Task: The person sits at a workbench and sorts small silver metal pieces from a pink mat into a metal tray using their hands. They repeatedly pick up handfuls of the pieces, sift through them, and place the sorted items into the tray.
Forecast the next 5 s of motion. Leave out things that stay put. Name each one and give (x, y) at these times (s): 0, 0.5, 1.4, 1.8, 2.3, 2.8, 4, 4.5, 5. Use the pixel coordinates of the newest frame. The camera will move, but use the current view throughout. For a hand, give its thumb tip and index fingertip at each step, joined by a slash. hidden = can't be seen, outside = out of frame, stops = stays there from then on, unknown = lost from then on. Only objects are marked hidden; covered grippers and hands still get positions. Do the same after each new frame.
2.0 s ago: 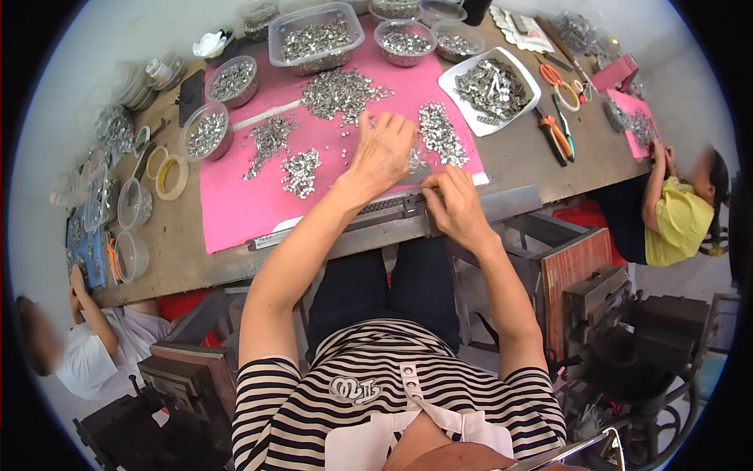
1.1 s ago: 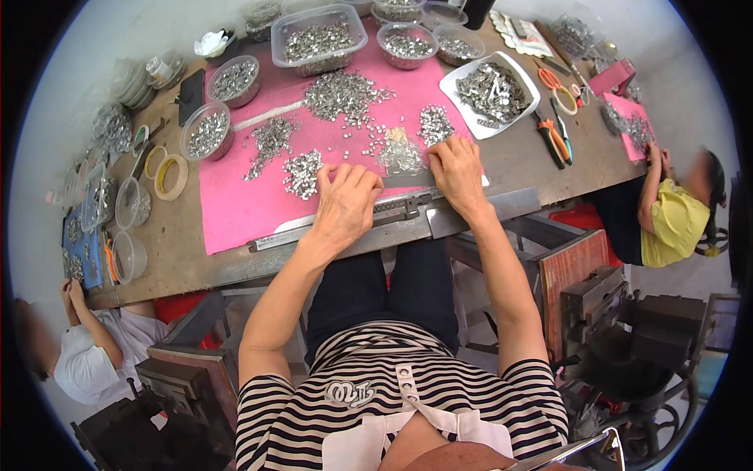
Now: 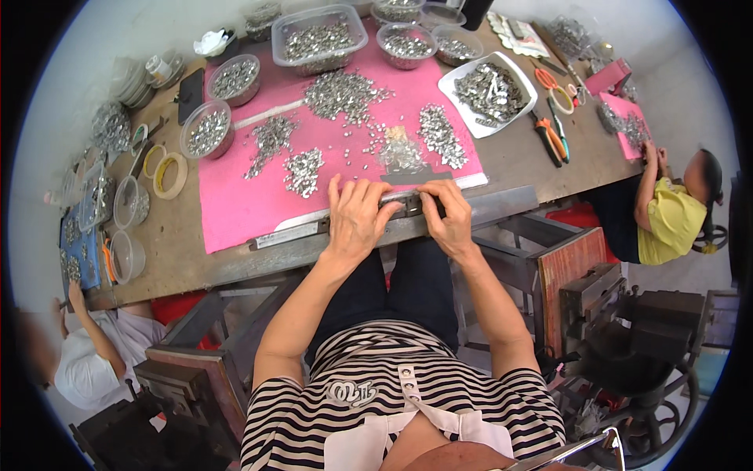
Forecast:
left hand: (395, 202)/(387, 188) (351, 234)/(338, 209) (349, 234)/(336, 212) (348, 233)/(336, 208) (351, 231)/(339, 208) (353, 232)/(340, 208) (345, 217)/(327, 184) (298, 194)/(293, 189) (298, 197)/(294, 194)
right hand: (423, 196)/(422, 188) (421, 198)/(420, 191) (466, 172)/(465, 165) (464, 179)/(463, 173) (454, 176)/(456, 174) (410, 209)/(407, 203) (343, 186)/(345, 182) (357, 182)/(354, 177) (353, 188)/(351, 184)

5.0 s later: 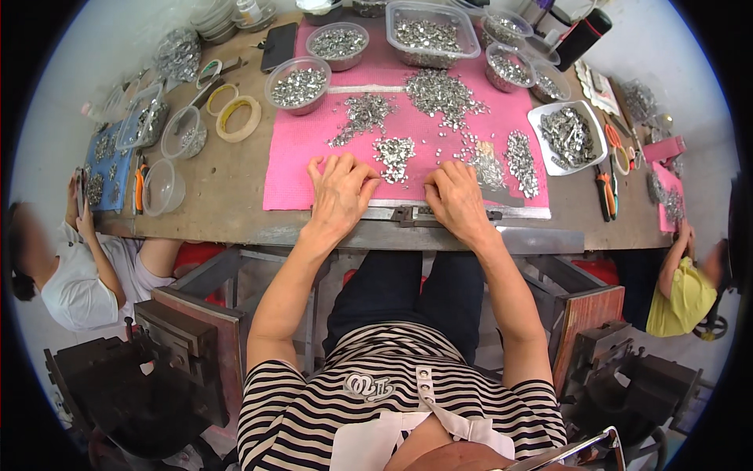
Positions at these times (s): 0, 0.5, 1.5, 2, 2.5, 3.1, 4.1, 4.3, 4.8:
left hand: (374, 180)/(371, 176) (371, 176)/(370, 173) (399, 198)/(399, 193) (413, 210)/(418, 202) (374, 195)/(376, 175) (379, 180)/(376, 174) (424, 212)/(424, 208) stops
right hand: (430, 187)/(431, 183) (430, 215)/(431, 211) (422, 179)/(425, 176) (438, 217)/(438, 211) (416, 181)/(403, 170) (420, 181)/(418, 175) (444, 216)/(447, 210) (446, 215)/(448, 210) (423, 181)/(424, 176)

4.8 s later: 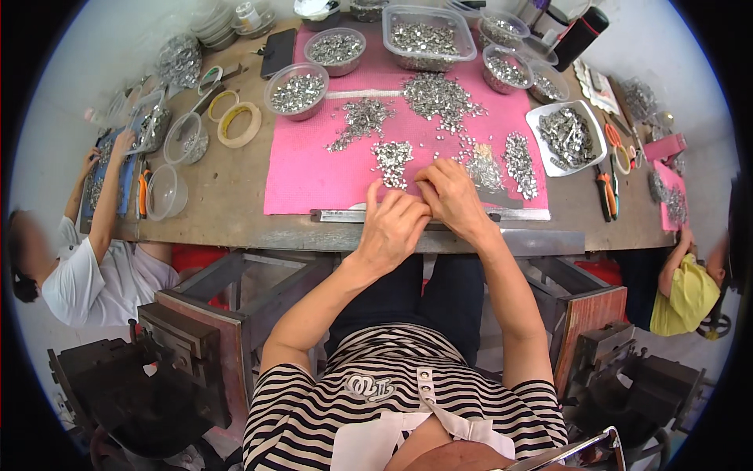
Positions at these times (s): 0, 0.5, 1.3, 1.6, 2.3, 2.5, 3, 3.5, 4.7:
left hand: (423, 216)/(422, 209) (369, 170)/(367, 165) (435, 219)/(436, 213) (414, 203)/(414, 197) (380, 170)/(373, 166) (377, 168)/(371, 165) (370, 170)/(368, 167) (438, 215)/(438, 210) (418, 210)/(423, 192)
right hand: (422, 185)/(422, 180) (409, 180)/(411, 176) (453, 219)/(455, 215) (453, 220)/(452, 212) (431, 182)/(420, 171) (421, 178)/(416, 170) (421, 178)/(422, 173) (461, 218)/(465, 214) (456, 206)/(450, 192)

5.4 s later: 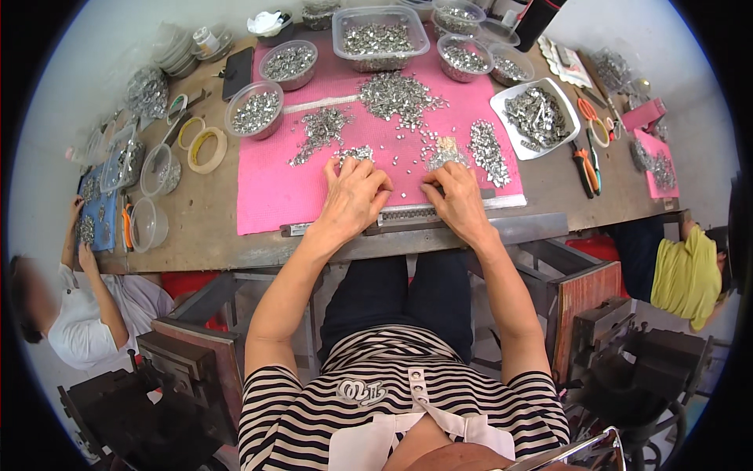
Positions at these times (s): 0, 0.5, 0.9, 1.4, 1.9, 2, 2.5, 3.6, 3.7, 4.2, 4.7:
small silver metal link: (404, 195) (403, 195) (402, 195) (392, 214) (392, 213) hidden hidden hidden hidden hidden hidden
small silver metal link: hidden hidden hidden hidden hidden hidden (407, 170) (396, 214) (397, 213) hidden hidden
left hand: (384, 192)/(385, 187) (393, 195)/(394, 189) (396, 194)/(398, 190) (384, 219)/(383, 212) (384, 221)/(385, 209) (388, 220)/(388, 209) (386, 220)/(386, 213) (388, 222)/(385, 210) (393, 221)/(388, 208) (391, 216)/(390, 206) (392, 214)/(387, 203)
right hand: (426, 186)/(428, 181) (421, 190)/(424, 185) (422, 189)/(424, 185) (408, 214)/(410, 209) (406, 216)/(404, 209) (413, 206)/(411, 198) (409, 172)/(412, 167) (405, 211)/(405, 207) (407, 209)/(407, 204) (415, 162)/(421, 158) (415, 191)/(416, 188)

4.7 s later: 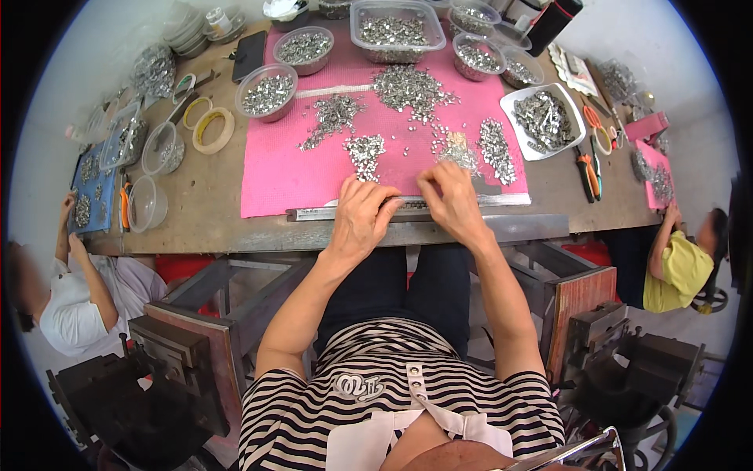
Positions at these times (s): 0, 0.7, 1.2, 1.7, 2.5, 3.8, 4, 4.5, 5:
left hand: (400, 204)/(396, 193) (403, 200)/(399, 186) (416, 157)/(417, 130) (414, 144)/(419, 115) (407, 179)/(415, 147) (399, 167)/(399, 163) (400, 167)/(402, 163) (402, 177)/(402, 171) (414, 208)/(413, 201)
right hand: (423, 183)/(425, 180) (418, 207)/(416, 196) (421, 182)/(422, 159) (428, 152)/(431, 128) (426, 178)/(421, 153) (430, 164)/(431, 160) (429, 165)/(431, 160) (432, 176)/(434, 172) (430, 208)/(431, 202)

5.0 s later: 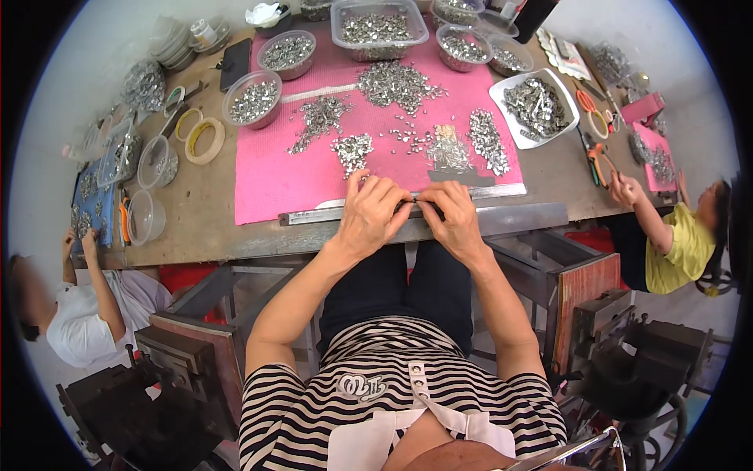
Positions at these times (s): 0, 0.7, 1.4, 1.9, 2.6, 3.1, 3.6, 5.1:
left hand: (407, 205)/(405, 198) (399, 175)/(395, 167) (395, 157)/(391, 154) (393, 164)/(389, 161) (419, 203)/(415, 197) (411, 152)/(412, 148) (421, 189)/(420, 185) (428, 205)/(426, 194)
right hand: (422, 204)/(423, 198) (420, 151)/(423, 147) (417, 160)/(422, 157) (431, 197)/(434, 196) (439, 172)/(437, 167) (425, 154)/(425, 150) (439, 200)/(443, 195) (441, 201)/(446, 180)

